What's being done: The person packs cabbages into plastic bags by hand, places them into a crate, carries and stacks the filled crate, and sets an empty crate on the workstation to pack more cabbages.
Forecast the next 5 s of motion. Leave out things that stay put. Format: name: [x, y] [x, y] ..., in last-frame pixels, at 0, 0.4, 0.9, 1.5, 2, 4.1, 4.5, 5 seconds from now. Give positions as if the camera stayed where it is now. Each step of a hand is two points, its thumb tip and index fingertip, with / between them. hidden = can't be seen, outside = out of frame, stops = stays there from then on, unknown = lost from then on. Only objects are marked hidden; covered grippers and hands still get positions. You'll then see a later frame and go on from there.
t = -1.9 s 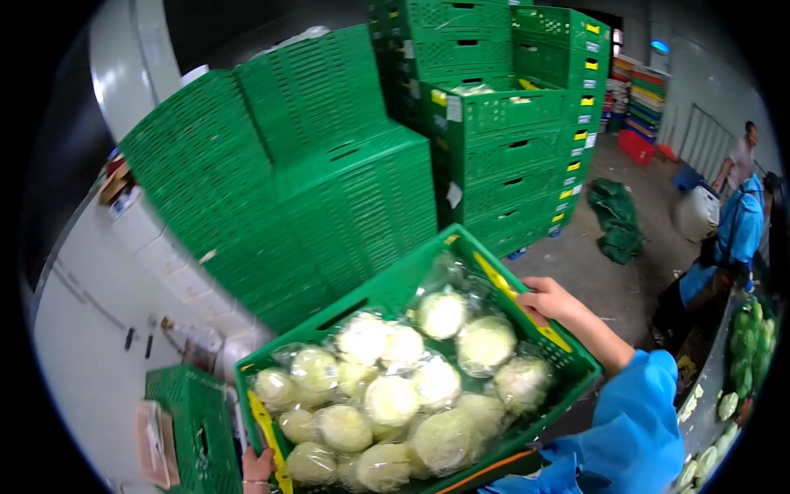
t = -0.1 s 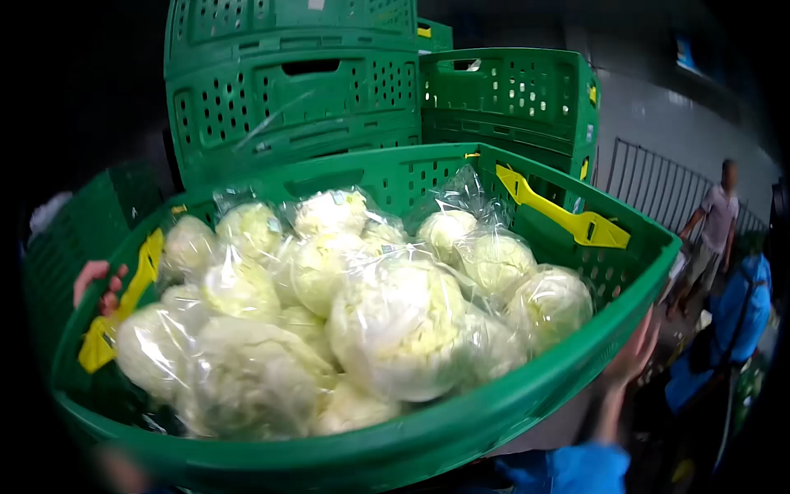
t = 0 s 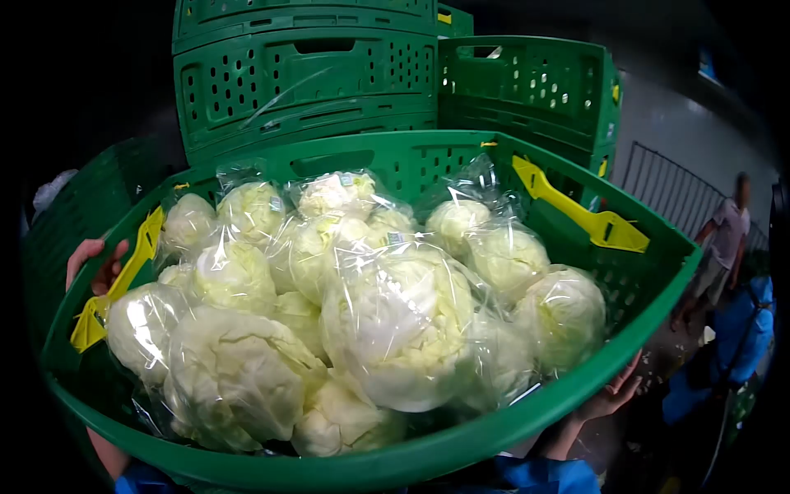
green crate of bagged cabbages: [368, 315] [401, 259] [433, 227] [413, 231] [410, 268] hidden hidden hidden
left hand: [97, 248]/[115, 243] [88, 294]/[92, 298] [148, 223]/[156, 235] [314, 234]/[297, 199] [382, 318]/[339, 299] unknown
right hand: [641, 370]/[647, 335] [635, 277]/[639, 249] [597, 192]/[594, 184] [563, 134]/[555, 131] [573, 211]/[566, 192] unknown

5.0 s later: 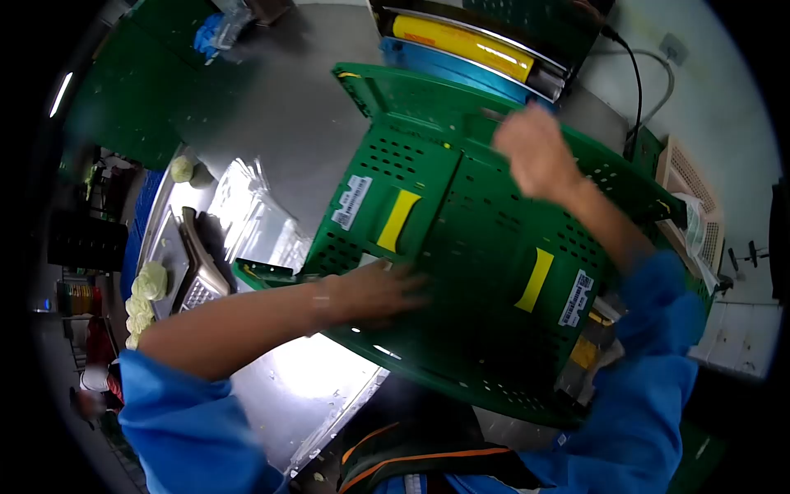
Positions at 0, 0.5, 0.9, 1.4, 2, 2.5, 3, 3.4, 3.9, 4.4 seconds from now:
green folding crate with yellow latches: [463, 247] [500, 261] [454, 310] [483, 278] [488, 289] [486, 263] [359, 357] stops
pale green cabbage: [151, 280] [151, 280] [151, 280] [151, 280] [151, 280] [151, 280] [151, 280] [147, 292] [266, 363] [382, 447]
clear plastic bag: hidden hidden hidden hidden hidden hidden hidden hidden [189, 330] [235, 310]
left hand: [395, 320]/[420, 294] [322, 274]/[333, 256] [161, 288]/[159, 270] [413, 374]/[459, 364] [577, 194]/[591, 172] [332, 463]/[330, 460] [296, 476]/[294, 471] [237, 454]/[232, 449] [217, 382]/[210, 373] [271, 344]/[270, 341]
right hand: [510, 157]/[502, 146] [582, 349]/[595, 353] [486, 469]/[488, 447] [627, 382]/[655, 362] [636, 376]/[660, 339] [655, 356]/[679, 336] [161, 396]/[138, 388] [152, 319]/[134, 283] [251, 374]/[245, 351] [383, 444]/[376, 423]

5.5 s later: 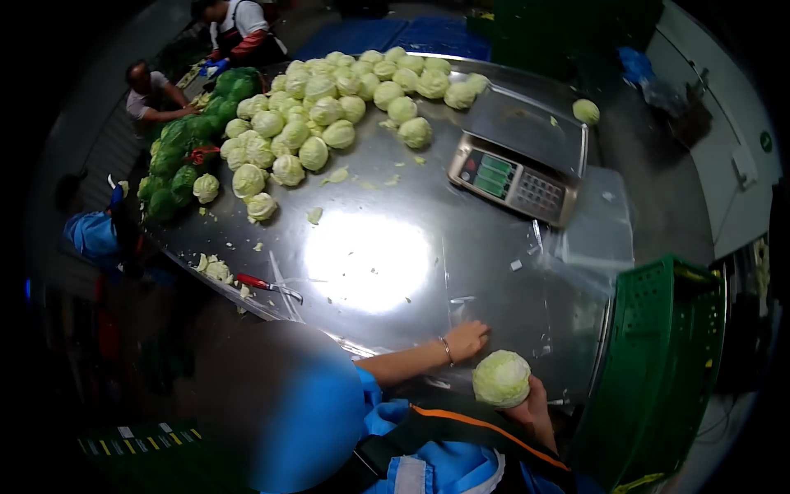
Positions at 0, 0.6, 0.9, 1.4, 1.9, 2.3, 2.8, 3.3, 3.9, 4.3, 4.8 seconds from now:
pale green cabbage: [501, 379] [495, 354] [531, 387] [500, 380] [469, 294] [449, 281] [443, 298] [443, 298] [428, 317] [403, 321] [399, 327]
clear plastic bag: [494, 290] [470, 296] [484, 300] [492, 297] [468, 283] [451, 283] [445, 314] [439, 318] [429, 315] [406, 321] [408, 330]
left hand: [481, 341]/[487, 331] [465, 352]/[486, 334] [470, 338]/[482, 326] [470, 341]/[484, 332] [441, 322]/[456, 287] [409, 281]/[435, 256] [416, 333]/[409, 345] [411, 344]/[411, 356] [387, 308]/[395, 304] [333, 283]/[351, 284] [364, 289]/[363, 304]
right hand: [530, 377]/[504, 364] [518, 342]/[504, 343] [561, 382]/[532, 368] [529, 372]/[508, 364] [481, 318]/[514, 292] [506, 298]/[502, 302] [438, 367]/[437, 359] [561, 451]/[558, 450] [499, 324]/[497, 320] [537, 320]/[532, 316] [459, 305]/[464, 317]

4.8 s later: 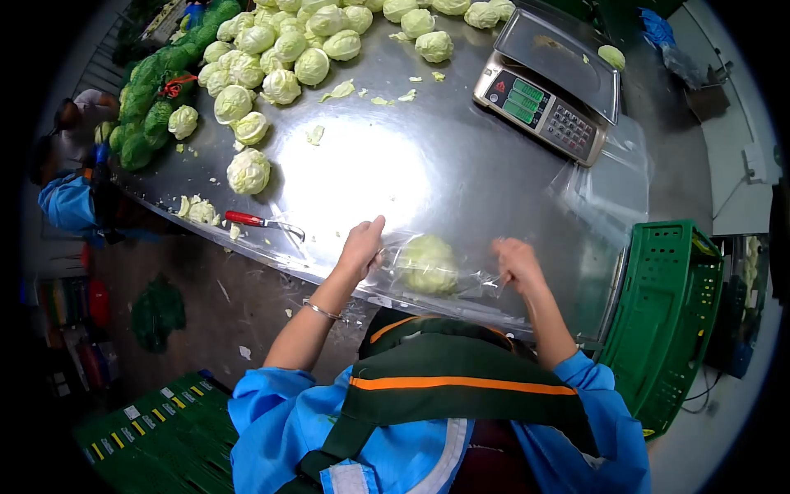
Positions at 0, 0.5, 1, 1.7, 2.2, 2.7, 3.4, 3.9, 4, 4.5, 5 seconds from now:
pale green cabbage: [427, 264] [435, 265] [697, 355] [648, 396] stops
clear plastic bag: [434, 267] [442, 263] [697, 356] hidden hidden [648, 400] stops
pale ruffled cabbage: [249, 172] [249, 172] [249, 172] [249, 172] [258, 162] [557, 282] [613, 319] [463, 239] [436, 210] [325, 148] [324, 145]
smooth light green cabbage: [311, 65] [311, 65] [311, 65] [311, 65] [311, 65] [311, 65] [311, 65] [311, 65] [311, 65] [311, 65] [343, 91]
clear plastic bag: hidden hidden hidden hidden hidden [643, 157] [621, 225] [479, 196] [441, 173] [300, 127] [301, 123]
left hand: [385, 221]/[383, 238] [420, 255]/[421, 240] [479, 329]/[497, 316] [249, 317]/[236, 316] [268, 173]/[243, 154] [586, 182]/[597, 171] [566, 239]/[573, 238] [452, 275]/[470, 230] [430, 254]/[437, 202] [350, 180]/[347, 129] [338, 179]/[342, 142]
right hand: [494, 240]/[498, 254] [469, 278]/[462, 247] [694, 370]/[693, 352] [628, 366]/[633, 359] [359, 174]/[361, 158] [589, 284]/[563, 260] [637, 324]/[607, 297] [485, 268]/[483, 250] [467, 235]/[491, 204] [331, 66]/[332, 30] [320, 105]/[318, 67]

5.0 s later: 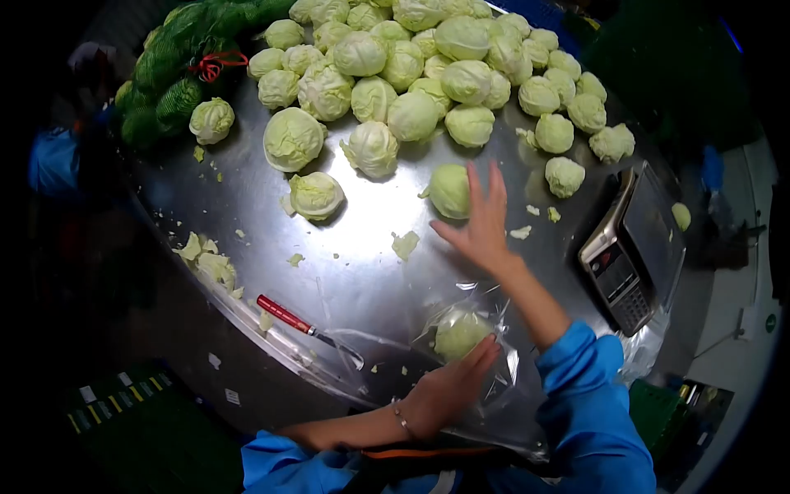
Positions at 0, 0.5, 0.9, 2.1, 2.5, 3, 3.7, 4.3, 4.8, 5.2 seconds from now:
pale ruffled cabbage: [463, 336] [482, 358] [488, 373] [524, 403] [582, 396] [538, 384] [591, 429] [607, 409] [574, 395] [606, 424]
smooth light green cabbage: [452, 190] [543, 417] [475, 381] [508, 341] [568, 353] [484, 391] [585, 407] [589, 393] [532, 389] [597, 413]
clear plastic bag: [472, 340] [493, 383] [508, 414] [564, 414] [600, 405] [527, 421] [602, 450] [604, 424] [556, 414] [612, 440]
left hand: [469, 384]/[493, 352] [480, 417]/[523, 386] [474, 421]/[504, 384] [511, 444]/[554, 377] [577, 392]/[599, 365] [457, 424]/[460, 397] [623, 444]/[625, 433] [590, 393]/[590, 379] [515, 419]/[510, 390] [638, 444]/[635, 434]
right hand: [442, 232]/[463, 178] [583, 424]/[558, 378] [495, 409]/[525, 385] [655, 413]/[640, 425] [640, 416]/[631, 420] [531, 454]/[528, 457] [627, 454]/[615, 464] [626, 455]/[613, 461] [567, 448]/[574, 441] [643, 450]/[639, 448]

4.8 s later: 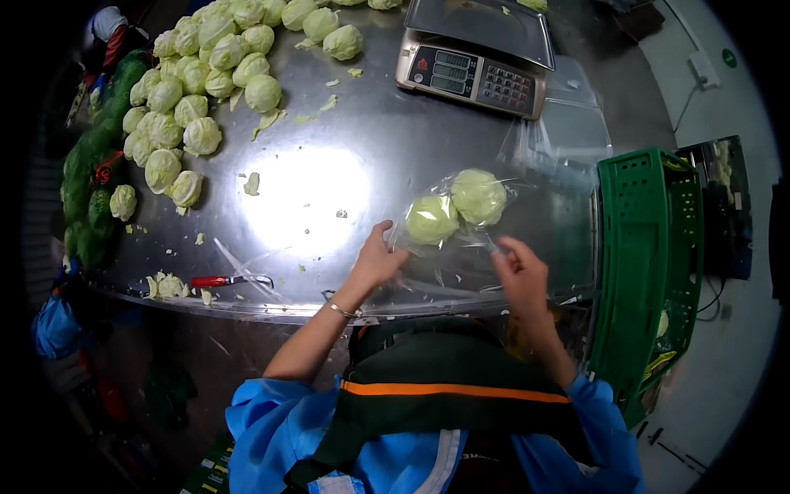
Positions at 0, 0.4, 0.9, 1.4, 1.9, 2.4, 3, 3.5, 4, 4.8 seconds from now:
pale ruffled cabbage: [479, 196] [498, 188] [549, 173] [494, 195] [478, 205] [478, 205] [453, 226] [407, 221] [407, 227] [503, 261]
smooth light green cabbage: [432, 219] [478, 185] [486, 136] [443, 190] [428, 213] [428, 213] [410, 218] [361, 239] [376, 260] hidden
clear plastic bag: [454, 222] [518, 200] [517, 141] [465, 209] [451, 240] [449, 242] [442, 210] [380, 232] [391, 241] [510, 255]
thin plastic seal strip: hidden hidden hidden hidden [375, 259] [514, 390] hidden hidden hidden hidden
left hand: [408, 252]/[391, 227] [488, 152]/[482, 148] [455, 81]/[460, 74] [393, 188]/[393, 185] [373, 247]/[374, 258] [333, 235]/[339, 242] [351, 139]/[366, 147] [310, 231]/[319, 240] [372, 257]/[359, 223] [532, 260]/[481, 232]
right hand: [500, 255]/[503, 242] [605, 197]/[600, 200] [630, 133]/[630, 146] [523, 208]/[524, 202] [376, 263]/[382, 257] [574, 367]/[567, 367] [551, 175]/[542, 177] [445, 200]/[442, 226] [452, 219]/[452, 228] [521, 230]/[480, 222]

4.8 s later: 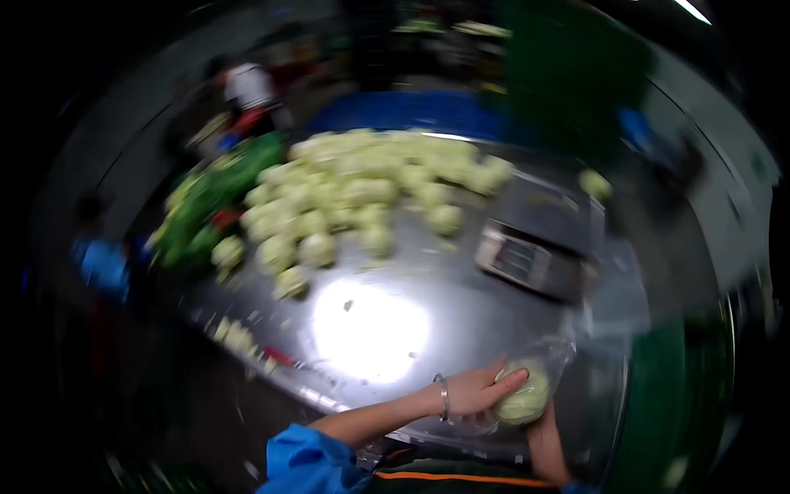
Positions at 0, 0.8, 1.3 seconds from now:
pale ruffled cabbage: [521, 393] [695, 351] [693, 338]
smooth light green cabbage: hidden [715, 333] [708, 314]
clear plastic bag: [525, 385] [707, 338] [701, 324]
clear plastic bag: [614, 296] [593, 301] [578, 364]
left hand: [524, 374]/[503, 363] [608, 310]/[608, 302] [552, 352]/[554, 348]
right hand: [539, 371]/[511, 364] [710, 351]/[703, 344] [722, 317]/[718, 316]

